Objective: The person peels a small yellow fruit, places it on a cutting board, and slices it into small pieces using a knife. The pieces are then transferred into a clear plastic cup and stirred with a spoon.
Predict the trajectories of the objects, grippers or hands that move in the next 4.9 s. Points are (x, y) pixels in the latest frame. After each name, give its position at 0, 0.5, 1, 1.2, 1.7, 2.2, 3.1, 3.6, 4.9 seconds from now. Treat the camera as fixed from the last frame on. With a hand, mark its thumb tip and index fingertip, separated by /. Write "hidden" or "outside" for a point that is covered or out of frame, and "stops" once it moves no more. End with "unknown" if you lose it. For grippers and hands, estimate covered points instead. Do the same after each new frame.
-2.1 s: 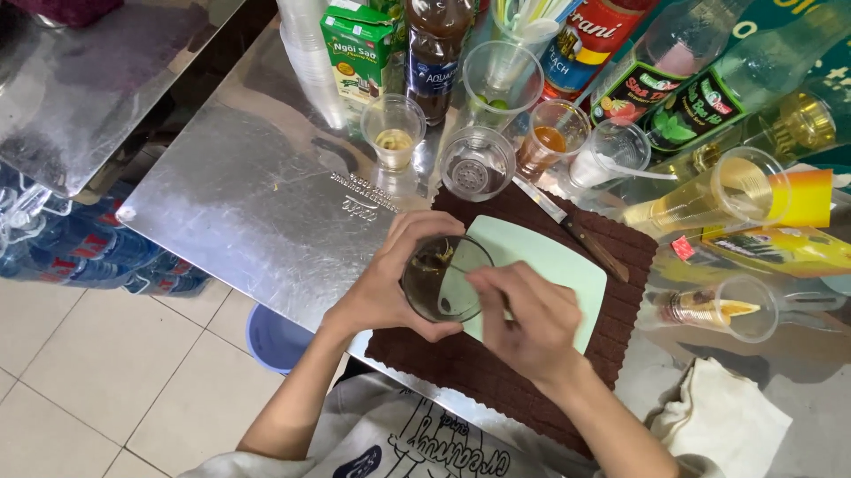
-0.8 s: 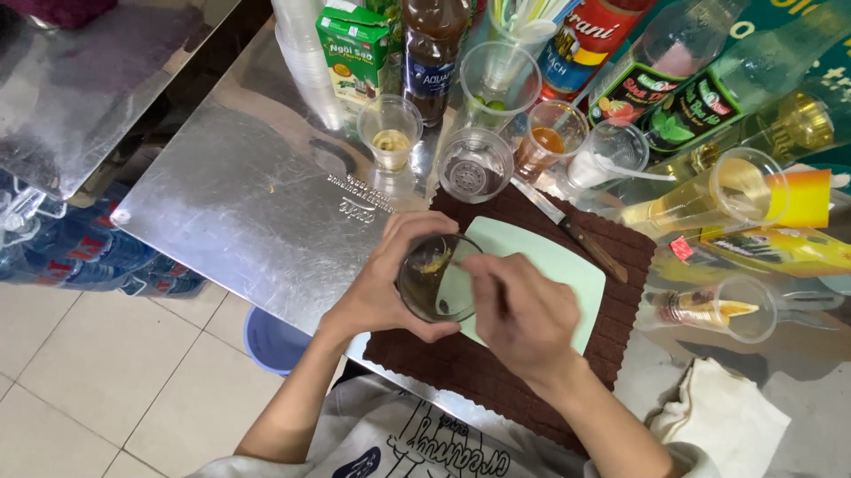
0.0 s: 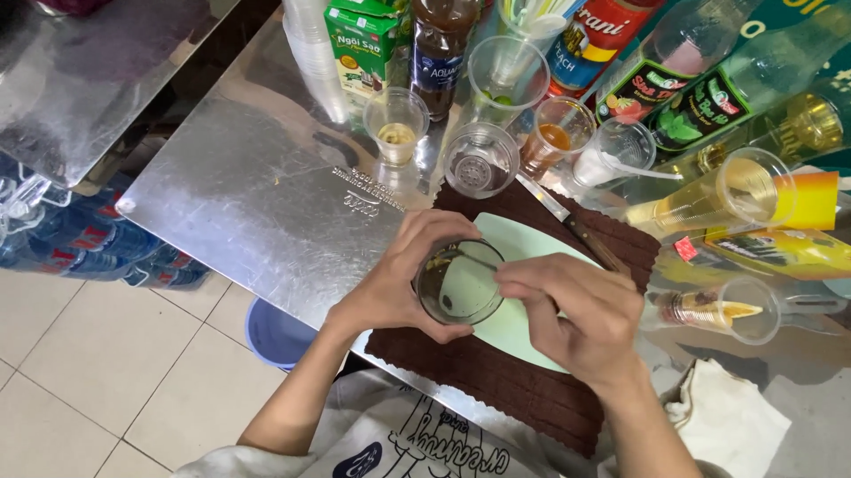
metal spoon: (479, 262) (475, 260) (476, 259) (472, 261) (472, 260) (468, 257) (461, 263) (466, 263) (475, 272)
right hand: (512, 272)/(486, 287) (499, 270)/(483, 279) (495, 269)/(480, 277) (486, 261)/(475, 272) (486, 258)/(474, 268) (478, 260)/(468, 269) (480, 257)/(470, 267) (490, 259)/(476, 268) (503, 279)/(478, 293)

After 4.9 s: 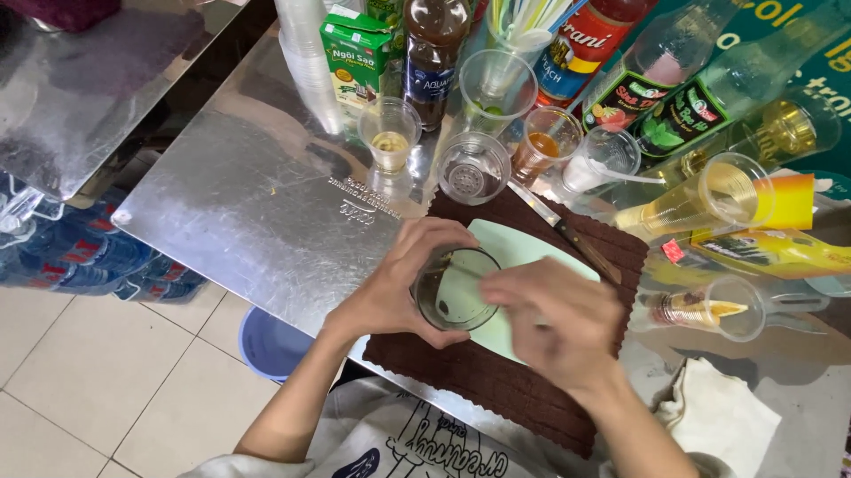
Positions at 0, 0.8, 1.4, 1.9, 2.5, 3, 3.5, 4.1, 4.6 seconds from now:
left hand: (470, 345)/(474, 241) (456, 344)/(498, 244) (454, 338)/(492, 237) (453, 343)/(493, 237) (454, 349)/(494, 244) (455, 345)/(493, 242) (456, 345)/(494, 243) (457, 345)/(505, 243) (455, 348)/(503, 250)
right hand: (496, 278)/(473, 292) (491, 269)/(473, 289) (488, 280)/(461, 299) (484, 273)/(463, 296) (497, 276)/(464, 290) (490, 271)/(472, 285) (492, 273)/(467, 291) (488, 291)/(471, 306) (474, 283)/(465, 303)

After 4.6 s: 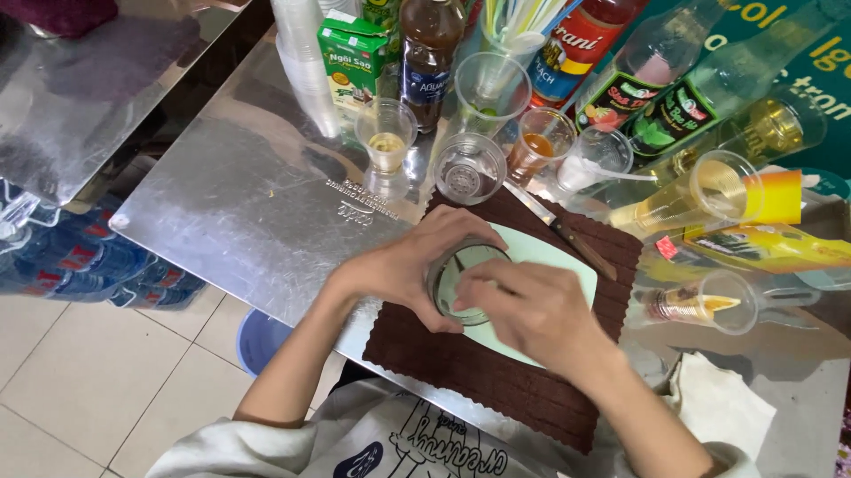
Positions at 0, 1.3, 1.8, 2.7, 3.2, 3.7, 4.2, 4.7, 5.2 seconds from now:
metal spoon: (460, 268) (469, 268) (490, 262) (483, 262) (478, 262) (481, 268) (489, 273) (482, 278) (481, 264)
right hand: (475, 278)/(466, 298) (501, 270)/(475, 279) (513, 267)/(495, 276) (510, 269)/(486, 283) (507, 267)/(482, 284) (510, 268)/(488, 282) (514, 284)/(487, 299) (507, 286)/(483, 294) (501, 268)/(483, 278)

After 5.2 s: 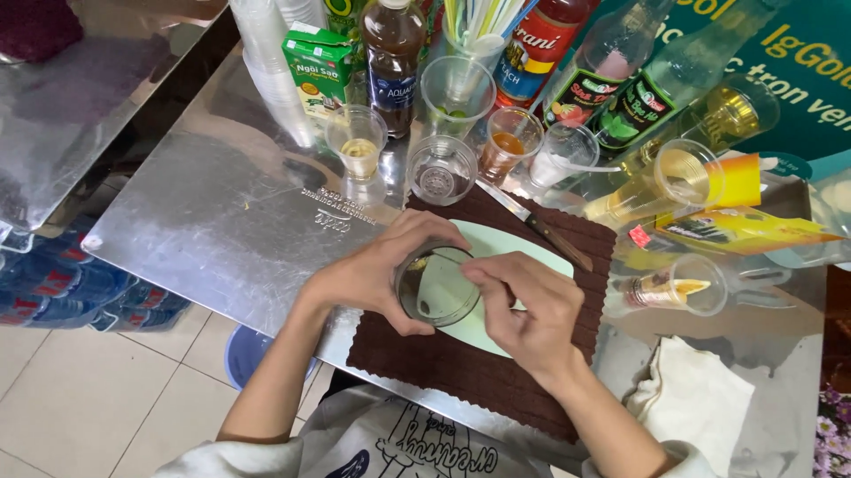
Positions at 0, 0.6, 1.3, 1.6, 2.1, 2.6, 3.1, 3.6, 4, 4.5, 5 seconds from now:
clear plastic cup with fruit pieces: (437, 284) (435, 286) (437, 286) (436, 284) (452, 288) (431, 285) (427, 280) (427, 283) (425, 282) (411, 249) (407, 227)
metal spoon: (452, 262) (440, 270) (447, 265) (453, 256) (436, 295) (432, 280) (430, 272) (436, 268) (429, 271) (436, 229) (370, 212)
left hand: (433, 344)/(467, 245) (433, 345)/(467, 246) (432, 346)/(467, 246) (432, 344)/(467, 245) (440, 347)/(480, 252) (431, 346)/(457, 245) (429, 341)/(448, 239) (429, 340)/(448, 239) (431, 339)/(448, 235) (429, 302)/(395, 189) (442, 260)/(370, 175)
right hand: (471, 265)/(455, 276) (462, 271)/(448, 282) (462, 265)/(450, 275) (473, 273)/(454, 283) (443, 320)/(443, 327) (459, 290)/(435, 303) (458, 276)/(437, 286) (454, 271)/(440, 278) (451, 268)/(439, 272) (454, 222)/(474, 175) (627, 243)/(632, 230)

